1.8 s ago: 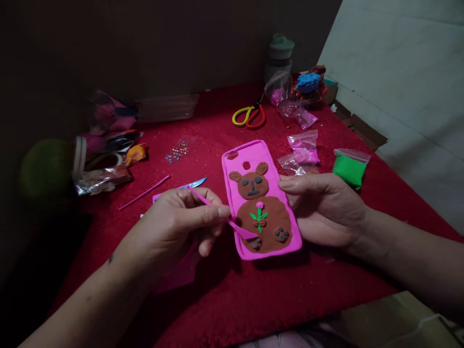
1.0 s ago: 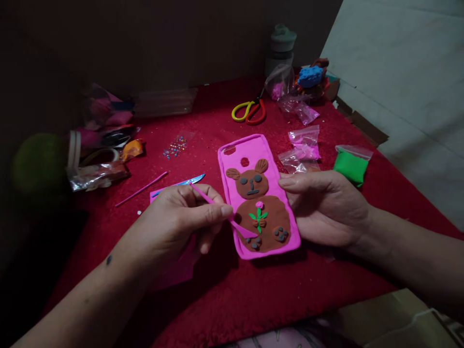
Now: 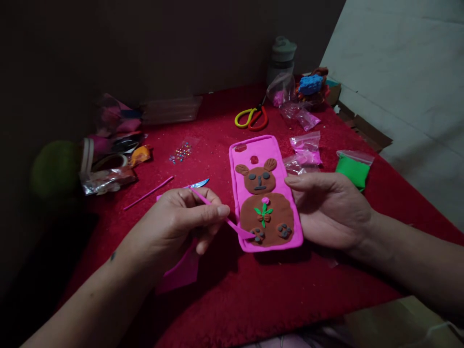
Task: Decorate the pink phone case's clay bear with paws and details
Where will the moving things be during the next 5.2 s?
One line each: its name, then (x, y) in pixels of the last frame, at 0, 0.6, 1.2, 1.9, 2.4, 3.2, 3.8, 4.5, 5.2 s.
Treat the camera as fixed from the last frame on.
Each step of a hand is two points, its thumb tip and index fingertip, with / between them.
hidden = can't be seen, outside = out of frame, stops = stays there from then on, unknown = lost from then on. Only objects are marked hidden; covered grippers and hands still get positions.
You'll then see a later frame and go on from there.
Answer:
pink flat-tipped sculpting tool: (222, 215) (217, 209) (220, 210) (219, 209) (217, 211) (217, 210) (225, 213) (213, 219) (225, 217)
left hand: (235, 209)/(219, 222) (230, 205)/(215, 219) (233, 204)/(219, 219) (231, 204)/(219, 221) (228, 203)/(217, 220) (228, 202)/(216, 219) (236, 208)/(222, 221) (225, 223)/(215, 223) (233, 210)/(222, 226)
right hand: (281, 181)/(249, 169) (283, 180)/(251, 167) (284, 179)/(252, 166) (285, 180)/(254, 165) (287, 181)/(253, 164) (285, 180)/(253, 165) (281, 182)/(251, 168) (283, 184)/(261, 172) (282, 187)/(258, 177)

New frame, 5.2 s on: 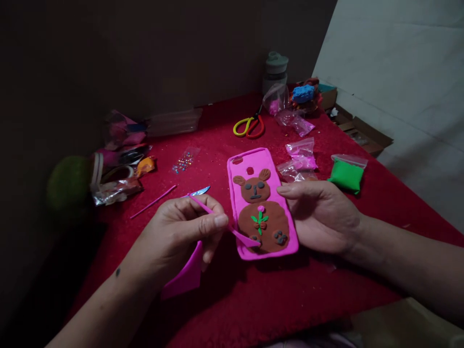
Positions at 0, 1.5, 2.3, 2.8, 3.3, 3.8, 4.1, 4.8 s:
pink phone case with clay bear: (260, 203) (259, 203) (260, 203) (260, 201) (260, 198) (262, 195) (262, 195) (265, 185)
pink flat-tipped sculpting tool: (224, 222) (224, 223) (223, 222) (221, 225) (219, 222) (217, 217) (218, 218) (198, 208)
left hand: (231, 216)/(221, 232) (238, 219)/(226, 229) (234, 218)/(225, 228) (233, 221)/(221, 233) (232, 218)/(221, 227) (230, 214)/(220, 223) (229, 212)/(218, 225) (213, 202)/(203, 210)
right hand: (276, 193)/(254, 184) (272, 197)/(253, 186) (274, 196)/(250, 186) (275, 195)/(247, 179) (276, 193)/(252, 177) (276, 188)/(249, 173) (279, 187)/(249, 171) (288, 176)/(258, 155)

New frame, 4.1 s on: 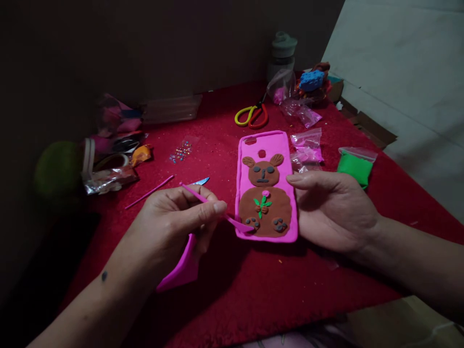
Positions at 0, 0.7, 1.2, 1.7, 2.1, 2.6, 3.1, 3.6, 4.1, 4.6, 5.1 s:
pink phone case with clay bear: (266, 187) (269, 177) (287, 170) (283, 173) (277, 182) (275, 187) stops
pink flat-tipped sculpting tool: (218, 210) (196, 199) (202, 204) (201, 210) (208, 217) (211, 219) (215, 221) (217, 221) (217, 222) (201, 216) (213, 220)
left hand: (230, 204)/(217, 218) (212, 193)/(202, 201) (223, 199)/(221, 208) (220, 202)/(216, 211) (224, 211)/(220, 221) (227, 217)/(224, 226) (233, 219)/(229, 228) (234, 219)/(230, 228) (231, 221)/(228, 231) (218, 211)/(216, 226) (228, 216)/(226, 227)
right hand: (285, 179)/(252, 161) (295, 166)/(263, 143) (322, 161)/(282, 130) (319, 166)/(282, 136) (309, 173)/(271, 150) (301, 178)/(266, 155) (302, 180)/(265, 159) (300, 181)/(263, 157) (299, 182)/(263, 159) (301, 179)/(263, 158) (295, 180)/(261, 160)

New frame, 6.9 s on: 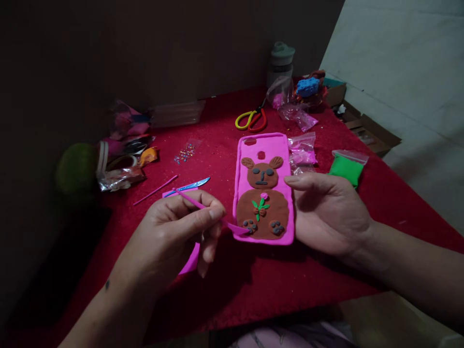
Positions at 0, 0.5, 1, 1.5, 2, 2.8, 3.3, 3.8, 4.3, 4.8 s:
pink phone case with clay bear: (263, 189) (264, 184) (273, 177) (273, 177) (271, 177) (270, 178) stops
pink flat-tipped sculpting tool: (212, 214) (199, 211) (232, 209) (233, 208) (228, 207) (232, 209) (235, 211) (231, 210) (230, 211) (231, 215)
left hand: (225, 211)/(220, 220) (220, 209)/(224, 217) (255, 209)/(248, 218) (254, 209)/(249, 216) (248, 207)/(247, 216) (250, 210)/(249, 221) (252, 211)/(252, 222) (252, 209)/(250, 221) (249, 214)/(246, 224) (252, 214)/(250, 227)
right hand: (285, 181)/(261, 167) (284, 176)/(261, 158) (292, 172)/(278, 153) (292, 172)/(277, 156) (291, 174)/(271, 157) (289, 176)/(279, 163) (290, 177)/(274, 161) (288, 175)/(272, 158) (289, 175)/(273, 160) (287, 176)/(277, 164)

